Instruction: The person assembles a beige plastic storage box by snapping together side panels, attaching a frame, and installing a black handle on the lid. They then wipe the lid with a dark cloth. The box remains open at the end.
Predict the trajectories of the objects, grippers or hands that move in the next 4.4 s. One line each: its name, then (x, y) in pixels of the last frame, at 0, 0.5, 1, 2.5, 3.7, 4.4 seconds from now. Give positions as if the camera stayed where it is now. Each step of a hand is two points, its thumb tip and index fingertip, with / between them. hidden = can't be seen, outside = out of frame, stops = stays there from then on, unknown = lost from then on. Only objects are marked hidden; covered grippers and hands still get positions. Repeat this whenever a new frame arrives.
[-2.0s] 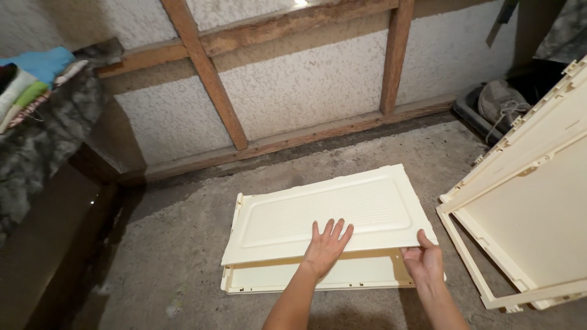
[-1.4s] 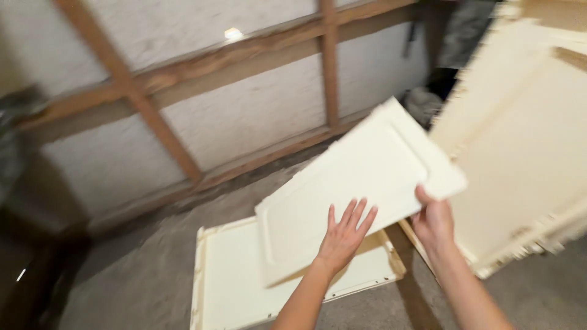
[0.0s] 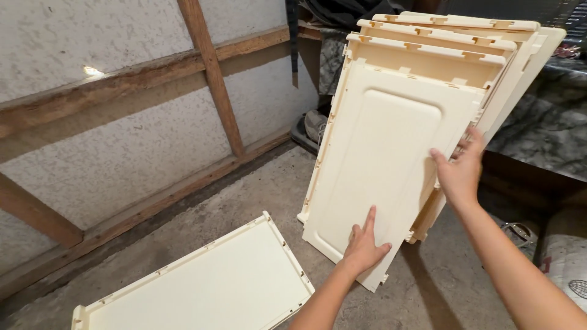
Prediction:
cream plastic side panel with embossed rectangle: (385, 172) (396, 163) (390, 164) stops
cream plastic lid with grid underside: (206, 289) (206, 289) (206, 289) (123, 305) (197, 117) (245, 14)
left hand: (390, 249)/(368, 206) (338, 250)/(329, 226) (335, 237)/(334, 227) (217, 228)/(217, 215) (181, 65)/(168, 80) outside/(175, 11)
right hand: (432, 150)/(467, 125) (350, 181)/(346, 166) (334, 229)/(328, 221) (280, 224)/(285, 219) (363, 206)/(366, 206) (397, 205)/(396, 205)

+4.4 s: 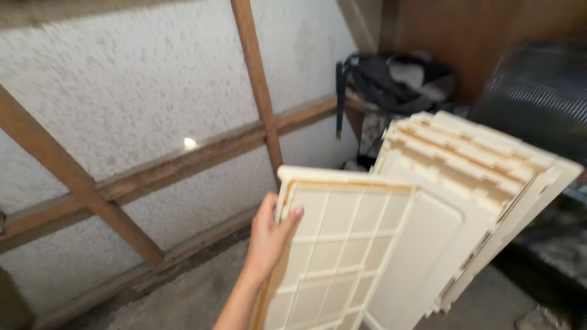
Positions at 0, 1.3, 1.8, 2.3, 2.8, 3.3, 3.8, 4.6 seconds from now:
cream plastic lid with grid underside: (332, 261) outside outside outside outside outside outside outside
left hand: (302, 205)/(291, 209) outside outside outside outside (330, 324)/outside (321, 323)/(329, 318) outside
right hand: (414, 290)/(414, 288) outside unknown

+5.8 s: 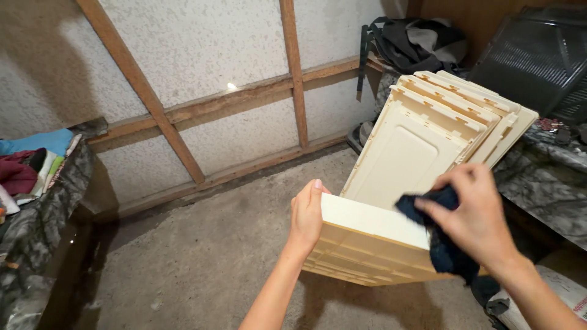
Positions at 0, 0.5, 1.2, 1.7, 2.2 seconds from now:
cream plastic lid with grid underside: (381, 246) (410, 248) (342, 257) (339, 265) (339, 265)
dark cloth: (442, 229) (461, 201) (407, 152) (377, 207) (361, 191)
left hand: (316, 180)/(326, 198) (360, 187)/(364, 184) (314, 203)/(319, 184) (345, 194)/(338, 188) (298, 186)/(299, 190)
right hand: (420, 203)/(438, 187) (450, 137)/(451, 145) (407, 65)/(414, 69) (351, 188)/(352, 187) (393, 174)/(404, 167)

